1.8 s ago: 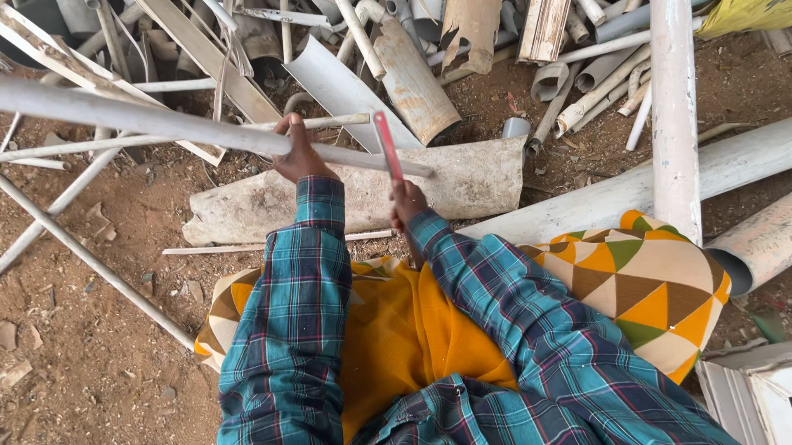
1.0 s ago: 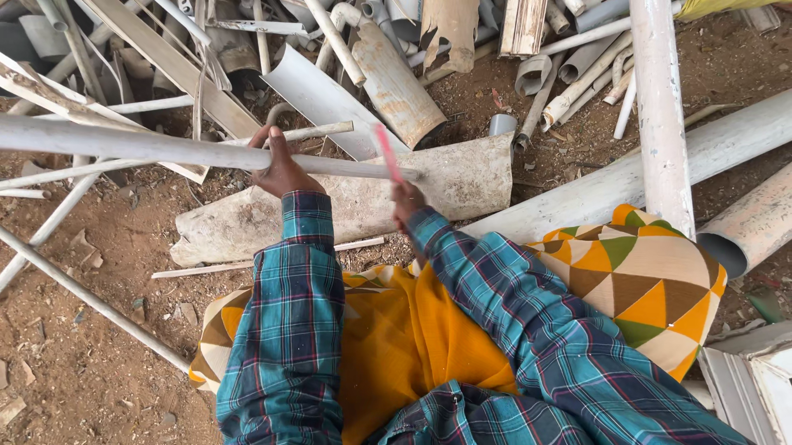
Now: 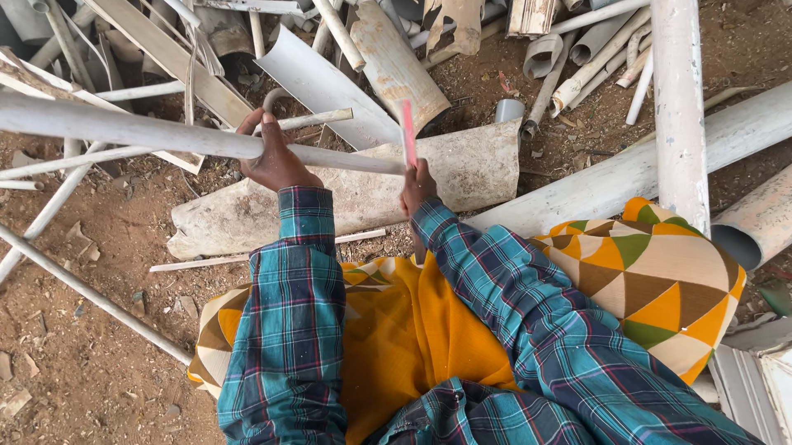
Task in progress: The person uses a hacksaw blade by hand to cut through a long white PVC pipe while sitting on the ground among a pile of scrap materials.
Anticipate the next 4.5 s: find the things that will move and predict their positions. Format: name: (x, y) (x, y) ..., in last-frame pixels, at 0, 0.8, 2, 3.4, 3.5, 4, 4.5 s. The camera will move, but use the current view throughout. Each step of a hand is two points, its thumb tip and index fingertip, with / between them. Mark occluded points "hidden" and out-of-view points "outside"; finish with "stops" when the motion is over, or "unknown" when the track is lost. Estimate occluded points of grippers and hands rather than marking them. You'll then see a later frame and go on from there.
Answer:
long white PVC pipe: (196, 140) (202, 156) (165, 125) (171, 131) (170, 127) (182, 132) (186, 122)
red hacksaw blade: (410, 148) (422, 166) (372, 152) (409, 165) (427, 178) (424, 175) (413, 169)
left hand: (267, 117)/(260, 114) (254, 124)/(250, 122) (281, 120)/(258, 109) (291, 127)/(279, 127) (301, 130)/(285, 128) stops
right hand: (407, 168)/(406, 172) (420, 175)/(418, 181) (375, 187)/(385, 172) (409, 179)/(406, 187) (420, 186)/(417, 195) (421, 186)/(418, 193) (416, 183)/(411, 191)

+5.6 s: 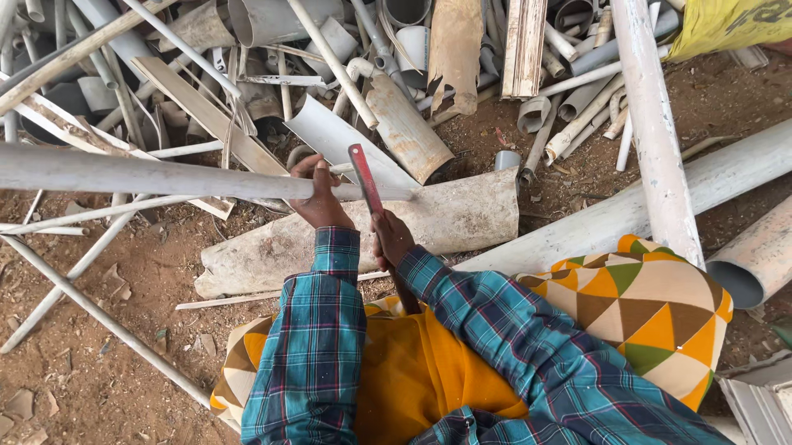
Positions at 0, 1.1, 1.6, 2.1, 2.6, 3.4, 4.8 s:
long white PVC pipe: (204, 182) (179, 158) (175, 150) (164, 170) (248, 122) (209, 151) (170, 146)
red hacksaw blade: (370, 194) (411, 202) (414, 205) (423, 206) (455, 208) (392, 199) (373, 187)
left hand: (323, 163)/(318, 158) (322, 166)/(320, 160) (329, 167)/(327, 159) (314, 170)/(309, 166) (363, 150)/(361, 147) (327, 162)/(322, 159) (323, 160)/(320, 160)
right hand: (376, 218)/(375, 230) (417, 216)/(417, 231) (421, 219)/(422, 232) (425, 220)/(423, 228) (452, 214)/(451, 229) (398, 222)/(398, 234) (383, 212)/(382, 226)

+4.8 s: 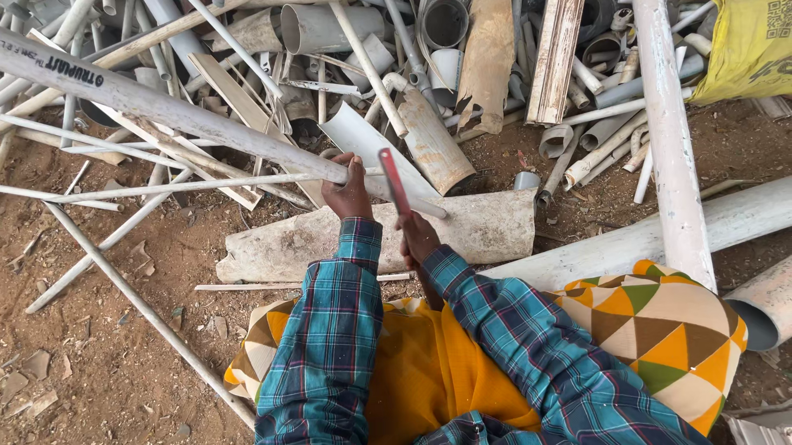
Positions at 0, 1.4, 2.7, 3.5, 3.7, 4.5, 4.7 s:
long white PVC pipe: (223, 130) (235, 143) (253, 151) (254, 144) (251, 144) (256, 156) (254, 165)
red hacksaw blade: (398, 192) (436, 208) (426, 198) (399, 191) (439, 204) (396, 192) (441, 210)
left hand: (357, 159)/(354, 159) (342, 150)/(338, 146) (333, 147)/(329, 142) (351, 154)/(339, 144) (335, 150)/(319, 140) (349, 159)/(341, 147) (333, 160)/(324, 146)
right hand: (405, 216)/(402, 230) (433, 221)/(431, 232) (423, 219)/(419, 225) (406, 219)/(400, 230) (438, 220)/(434, 226) (405, 222)/(402, 232) (440, 227)/(439, 237)

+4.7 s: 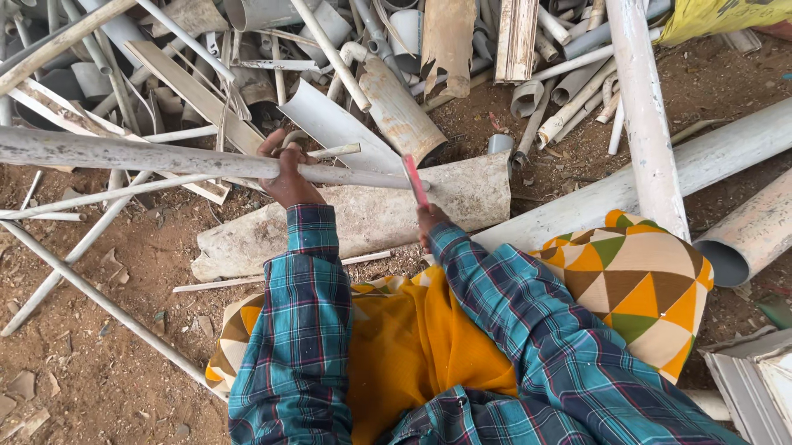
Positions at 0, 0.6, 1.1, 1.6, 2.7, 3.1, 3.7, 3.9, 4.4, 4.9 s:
long white PVC pipe: (208, 162) (208, 151) (184, 137) (170, 130) (212, 149) (225, 149) (222, 150) (230, 148) (274, 143) (288, 146)
red hacksaw blade: (417, 187) (422, 196) (421, 189) (422, 195) (392, 178) (378, 175) (421, 195) (367, 171) (369, 172) (392, 179)
left hand: (294, 148)/(281, 133) (295, 139)/(286, 128) (308, 135)/(301, 128) (333, 138)/(324, 130) (325, 135)/(316, 129) (326, 136)/(319, 129) (334, 136)/(325, 131) (336, 138)/(322, 130) (340, 135)/(307, 113) (345, 139)/(308, 118)
right hand: (418, 204)/(419, 214) (422, 207)/(423, 218) (421, 205)/(421, 209) (418, 217)/(421, 212) (407, 214)/(407, 201) (399, 218)/(400, 207) (420, 213)/(421, 214) (384, 214)/(384, 205) (380, 215)/(385, 206) (396, 212)/(400, 203)

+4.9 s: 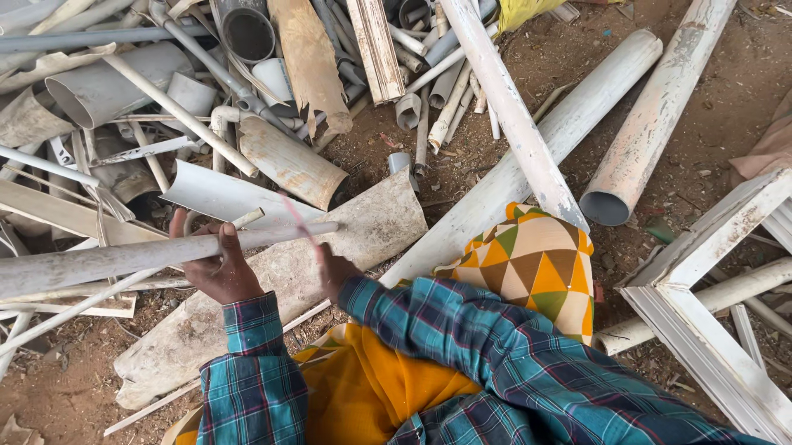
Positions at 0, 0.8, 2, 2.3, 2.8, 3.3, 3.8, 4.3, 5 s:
long white PVC pipe: (167, 252) (183, 266) (132, 271) (115, 268) (95, 260) (101, 273) (108, 284) (106, 272) (101, 278)
red hacksaw blade: (304, 230) (274, 236) (303, 228) (336, 232) (327, 229) (298, 230) (270, 237) (274, 224) (333, 227)
left hand: (230, 223)/(182, 213) (218, 229)/(197, 222) (230, 223)/(216, 211) (222, 220)/(210, 208) (195, 228)/(146, 221) (205, 218)/(198, 212) (189, 231)/(180, 228) (195, 223)/(187, 220) (200, 226)/(194, 223)
right hand: (319, 261)/(321, 251) (307, 277)/(305, 265) (317, 254)/(316, 245) (327, 250)/(325, 241) (339, 251)/(341, 245) (317, 256)/(315, 248) (290, 264)/(293, 276) (300, 254)/(302, 266) (339, 242)/(341, 246)

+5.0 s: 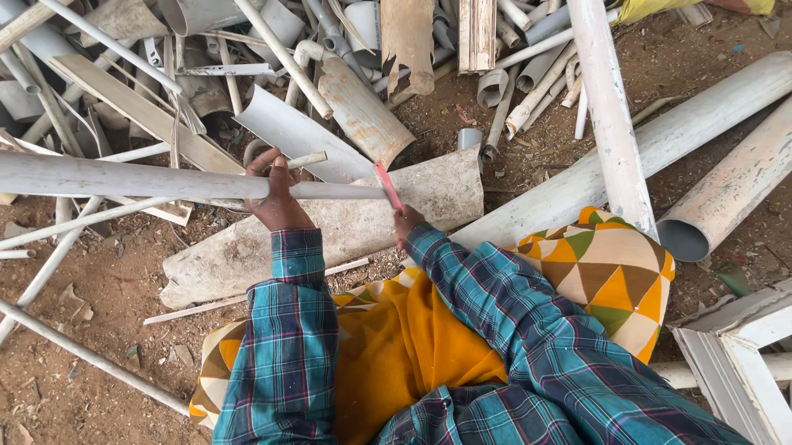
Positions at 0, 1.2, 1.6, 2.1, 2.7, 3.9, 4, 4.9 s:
long white PVC pipe: (188, 184) (177, 169) (185, 149) (184, 167) (178, 152) (243, 190) (244, 192) (225, 201)
red hacksaw blade: (391, 192) (383, 184) (363, 178) (382, 193) (384, 195) (381, 198) (399, 202) (395, 197)
left hand: (280, 157)/(275, 154) (281, 160)/(249, 148) (296, 150)/(278, 144) (279, 153)/(276, 155) (295, 162)/(272, 153) (288, 179)/(267, 167) (292, 182)/(273, 168) (300, 189)/(285, 175)
right hand: (393, 208)/(394, 212) (386, 203)/(383, 212) (368, 206)/(365, 215) (383, 208)/(381, 221) (381, 211)/(376, 221) (385, 220)/(381, 225) (403, 218)/(399, 226) (404, 220)/(402, 231)

